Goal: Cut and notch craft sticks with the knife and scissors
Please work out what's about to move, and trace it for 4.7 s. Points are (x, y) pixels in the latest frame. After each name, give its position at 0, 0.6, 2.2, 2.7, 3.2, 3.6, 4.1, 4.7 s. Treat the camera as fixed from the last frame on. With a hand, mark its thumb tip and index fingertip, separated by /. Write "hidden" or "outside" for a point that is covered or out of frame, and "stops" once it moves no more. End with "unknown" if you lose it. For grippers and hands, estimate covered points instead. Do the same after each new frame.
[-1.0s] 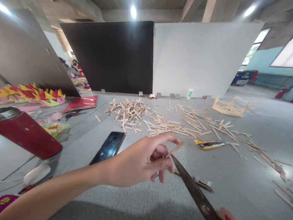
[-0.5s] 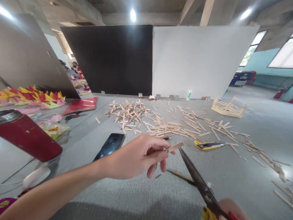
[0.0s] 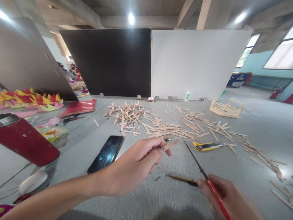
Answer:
scissors with red and yellow handles: (209, 183) (214, 161) stops
gold and black craft knife: (185, 180) (185, 180) (208, 178) (196, 182) (202, 176) (203, 173) (206, 181) (211, 193)
notched wooden craft stick: (168, 147) (171, 154) (179, 183) (186, 185) (169, 167) (171, 168) (177, 172) (183, 180)
left hand: (163, 147)/(170, 159) (176, 161)/(175, 157) (170, 165)/(174, 175) (198, 186)/(184, 180) (178, 171)/(175, 182) (179, 178)/(180, 184) (179, 181)/(172, 198) (178, 185)/(176, 201)
right hand: (194, 181)/(207, 198) (213, 168)/(216, 167) (206, 180)/(205, 178) (187, 185)/(189, 196) (196, 180)/(195, 172) (198, 186)/(198, 166) unknown

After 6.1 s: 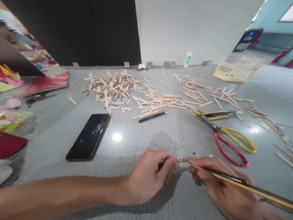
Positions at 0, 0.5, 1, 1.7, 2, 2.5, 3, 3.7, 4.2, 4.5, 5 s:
gold and black craft knife: (228, 179) (230, 178) (230, 184) (224, 192) (221, 190) (217, 184) (218, 186) (224, 185) (227, 180) (228, 180) (229, 178)
notched wooden craft stick: (182, 160) (182, 162) (181, 164) (182, 165) (180, 163) (181, 152) (183, 152) (184, 155) (184, 156) (183, 159) (182, 163)
left hand: (175, 159)/(174, 176) (176, 160)/(175, 178) (176, 162)/(168, 181) (176, 162)/(168, 179) (174, 159)/(168, 179) (173, 151)/(173, 167) (174, 154)/(175, 171) (174, 158)/(175, 173) (175, 158)/(176, 175) (176, 159)/(176, 177) (176, 161)/(174, 181)
right hand: (201, 174)/(194, 169) (196, 170)/(190, 167) (194, 174)/(187, 168) (194, 179)/(187, 172) (191, 178)/(185, 176) (201, 174)/(194, 169) (200, 179)/(191, 165) (202, 175)/(193, 166) (202, 172)/(193, 166) (199, 173)/(190, 165) (198, 174)/(190, 168)

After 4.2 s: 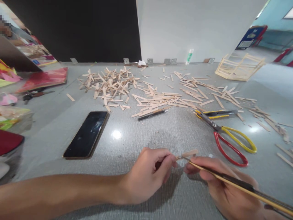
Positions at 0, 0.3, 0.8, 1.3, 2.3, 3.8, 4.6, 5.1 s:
gold and black craft knife: (228, 181) (228, 181) (230, 179) (230, 181) (212, 198) (225, 186) (198, 199) (241, 181)
notched wooden craft stick: (184, 156) (183, 159) (181, 163) (180, 162) (178, 165) (179, 162) (178, 164) (183, 144)
left hand: (175, 157)/(174, 175) (175, 159)/(175, 177) (175, 161)/(173, 181) (174, 160)/(167, 179) (173, 161)/(167, 180) (174, 161)/(168, 178) (174, 163)/(168, 180) (172, 145)/(176, 163)
right hand: (202, 173)/(193, 165) (199, 173)/(189, 164) (198, 174)/(189, 167) (195, 173)/(186, 167) (198, 187)/(182, 182) (191, 171)/(184, 168) (193, 179)/(181, 184) (226, 181)/(219, 161)

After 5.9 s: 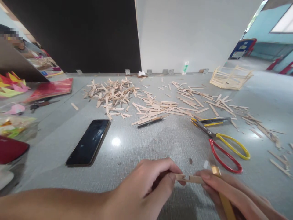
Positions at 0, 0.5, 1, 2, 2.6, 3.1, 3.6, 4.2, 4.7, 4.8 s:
gold and black craft knife: (210, 180) (202, 178) (183, 173) stops
notched wooden craft stick: (186, 178) (174, 147) (183, 158) (193, 159) (192, 159) (197, 155) (199, 147) (187, 158) (186, 167) (185, 167)
wooden craft stick: hidden hidden hidden hidden hidden hidden (172, 118) (173, 151) (179, 164) (178, 165)
black pen: (151, 123) (151, 123) (151, 123) (167, 137) (166, 140) stops
left hand: (177, 174)/(181, 190) (179, 159)/(172, 161) (176, 166)/(173, 172) (157, 138)/(159, 135) (156, 133)/(161, 131) unknown

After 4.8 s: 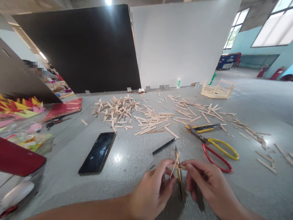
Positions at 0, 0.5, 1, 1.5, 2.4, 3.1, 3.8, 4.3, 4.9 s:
notched wooden craft stick: (180, 167) (179, 165) (180, 168) (178, 165) (184, 178) (179, 167) (172, 167) (172, 168) (175, 172)
wooden craft stick: (174, 166) (173, 160) (173, 162) (171, 158) (175, 164) (172, 160) (171, 159) (173, 159) (174, 163)
wooden craft stick: hidden hidden hidden (171, 131) (179, 153) (174, 164) (178, 166) (178, 166) (168, 169)
left hand: (174, 181)/(177, 166) (176, 169)/(174, 170) (175, 172)/(174, 172) (173, 168)/(173, 168) (174, 172)/(180, 168) (171, 170)/(175, 170) (171, 169)/(173, 170) (171, 166)/(176, 170) (173, 167)/(173, 175)
right hand: (185, 165)/(177, 171) (194, 153)/(182, 156) (161, 136)/(159, 133) (175, 134)/(175, 140) (190, 162)/(184, 159) (194, 167)/(183, 160) (180, 167)/(181, 172) (176, 170)/(176, 166) (183, 176)/(176, 171)

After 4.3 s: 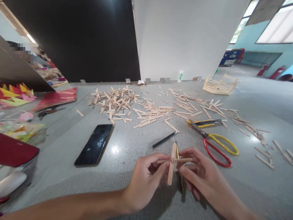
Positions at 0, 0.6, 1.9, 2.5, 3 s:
wooden craft stick: (174, 153) (175, 158) (174, 161) (170, 162) (170, 159)
wooden craft stick: (179, 160) (169, 163) (180, 164) (179, 164) (178, 162)
left hand: (173, 161)/(176, 164) (175, 162)/(174, 169) (169, 170)/(167, 184) (167, 168)/(169, 180) (167, 165)/(166, 179)
right hand: (178, 164)/(177, 160) (184, 170)/(178, 165) (193, 186)/(178, 178) (190, 184)/(176, 178) (192, 180)/(177, 177)

